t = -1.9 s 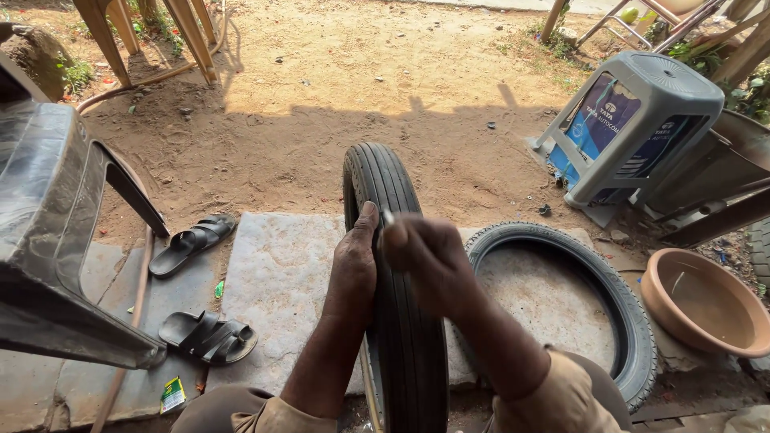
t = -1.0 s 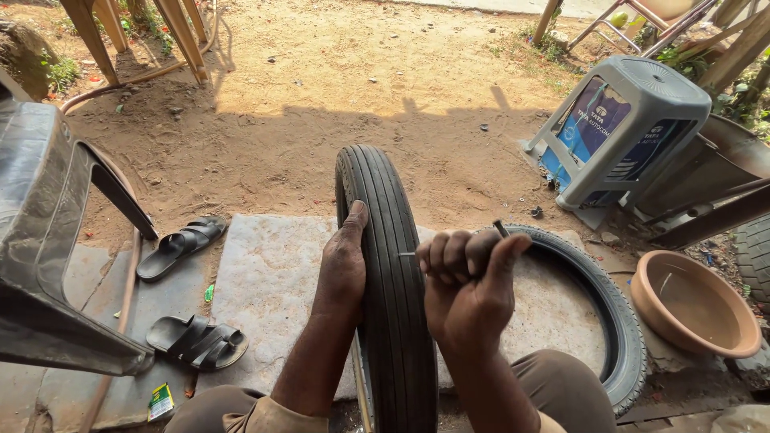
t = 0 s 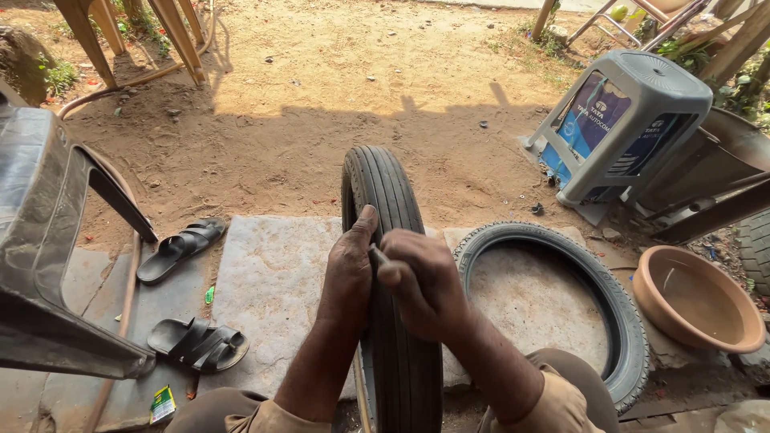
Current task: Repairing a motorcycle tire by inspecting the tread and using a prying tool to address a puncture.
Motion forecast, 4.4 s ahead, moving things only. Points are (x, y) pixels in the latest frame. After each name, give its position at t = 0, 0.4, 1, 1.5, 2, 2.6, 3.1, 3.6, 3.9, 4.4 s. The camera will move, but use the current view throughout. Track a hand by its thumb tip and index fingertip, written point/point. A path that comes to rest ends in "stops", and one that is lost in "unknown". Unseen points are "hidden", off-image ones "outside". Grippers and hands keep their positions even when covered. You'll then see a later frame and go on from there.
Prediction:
black ribbed motorcycle tire: (392, 295) (391, 285) (393, 290) (385, 289) (378, 282) (381, 264) (381, 266) (372, 263) (385, 263) (378, 263)
L-shaped metal prying tool: (380, 255) (390, 327) (345, 191) (406, 336) (397, 145) (435, 212) (405, 144) (431, 274) (425, 184) (436, 243)
left hand: (357, 214)/(391, 226) (354, 213)/(380, 214) (353, 216)/(381, 224) (341, 209)/(367, 211) (329, 179)/(360, 190) (333, 178)/(360, 191) (280, 225)/(310, 234) (285, 235)/(314, 244) (279, 231)/(308, 243) (288, 234)/(317, 248)
right hand: (392, 271)/(400, 286) (391, 349)/(410, 362) (353, 194)/(369, 228) (424, 357)/(420, 381) (445, 120)/(415, 158) (490, 207)/(447, 236) (450, 105)/(424, 151) (482, 284)/(439, 307) (468, 158)/(439, 205) (488, 249)/(445, 271)

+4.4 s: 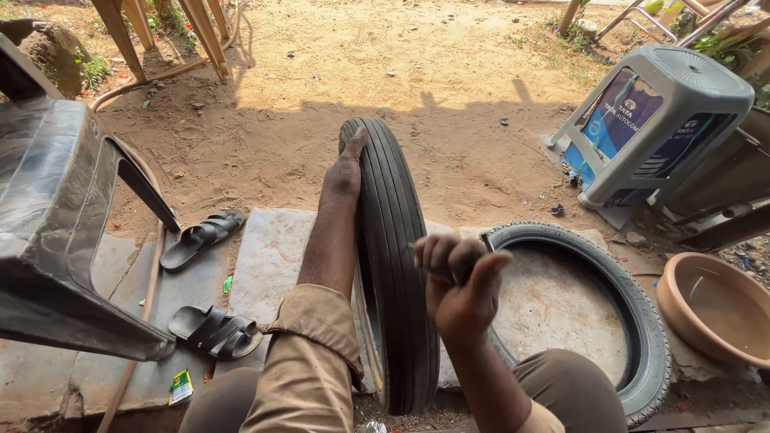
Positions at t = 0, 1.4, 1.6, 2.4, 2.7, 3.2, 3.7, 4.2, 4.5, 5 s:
black ribbed motorcycle tire: (395, 262) (395, 277) (387, 281) (396, 270) (398, 271) (411, 279) (393, 286) (402, 288) (417, 289) (398, 290)
L-shaped metal prying tool: (457, 249) (476, 312) (465, 321) (485, 310) (494, 317) (508, 306) (472, 268) (471, 236) (440, 157) (429, 265)
left hand: (307, 229)/(334, 244) (348, 186)/(378, 215) (354, 225)/(387, 237) (369, 243)/(402, 253) (372, 238)/(399, 251) (390, 246)/(416, 259) (358, 204)/(389, 223) (376, 195)/(401, 209) (391, 206)/(412, 231) (371, 197)/(396, 204)
right hand: (511, 259)/(464, 278) (520, 324)/(469, 340) (512, 327)/(461, 355) (526, 308)/(478, 352) (537, 316)/(483, 354) (555, 309)/(492, 338) (512, 271)/(448, 289) (515, 231)/(462, 263) (481, 107)/(459, 159) (450, 286)/(424, 299)

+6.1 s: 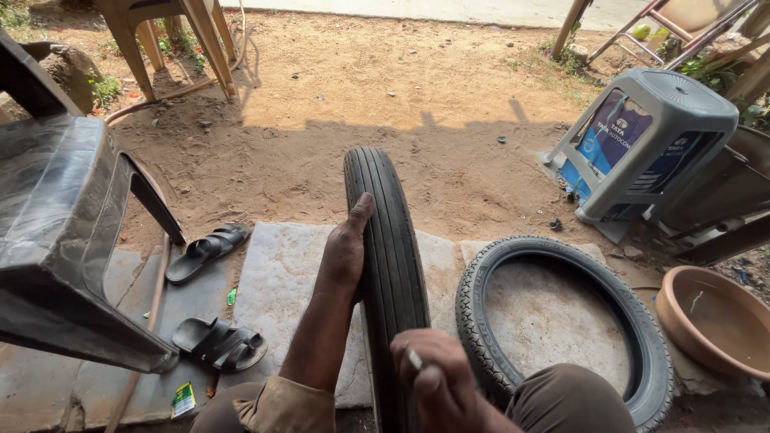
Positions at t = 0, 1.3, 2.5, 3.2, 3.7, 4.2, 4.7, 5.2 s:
black ribbed motorcycle tire: (391, 286) (407, 294) (395, 294) (409, 295) (385, 292) (400, 291) (390, 286) (409, 298)
L-shaped metal prying tool: (414, 358) (426, 160) (373, 182) (437, 198) (456, 299) (429, 182) (397, 379) (421, 187)
left hand: (363, 197)/(383, 209) (382, 203)/(405, 223) (360, 197)/(385, 207) (386, 207)/(407, 229) (349, 192)/(367, 197) (371, 198)/(396, 214) (360, 194)/(381, 205) (384, 209)/(407, 226)
right hand: (424, 371)/(418, 388) (464, 118)/(443, 168) (392, 183)/(387, 220) (475, 178)/(455, 229) (510, 307)/(462, 330) (473, 154)/(445, 201) (410, 390)/(408, 385) (442, 179)/(421, 223)

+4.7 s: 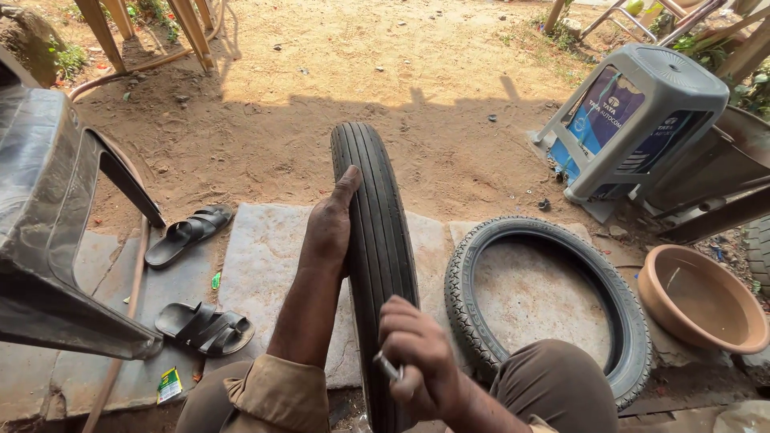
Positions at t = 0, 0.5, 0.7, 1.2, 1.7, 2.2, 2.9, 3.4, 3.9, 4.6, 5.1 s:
black ribbed motorcycle tire: (380, 267) (401, 280) (391, 276) (407, 280) (406, 277) (404, 275) (400, 273) (400, 277) (397, 280) (399, 279) (404, 281)
L-shaped metal prying tool: (390, 363) (414, 164) (426, 176) (498, 303) (502, 287) (518, 275) (479, 245) (496, 267) (472, 274) (454, 291) (441, 265)
left hand: (348, 172)/(371, 184) (373, 188)/(398, 205) (366, 181)/(390, 199) (391, 203)/(404, 222) (384, 216)/(400, 233) (381, 218)/(397, 230) (376, 209)/(394, 224) (374, 209)/(394, 223) (370, 204)/(391, 219) (372, 195)/(391, 210) (377, 197)/(388, 217)
right hand: (403, 375)/(401, 368) (436, 155)/(413, 202) (464, 167)/(430, 210) (549, 302)/(491, 333) (537, 284)/(482, 324) (567, 260)/(509, 293) (475, 260)/(468, 249) (525, 269)/(502, 255) (487, 289)/(476, 269) (464, 311)/(460, 290) (452, 286)/(444, 265)

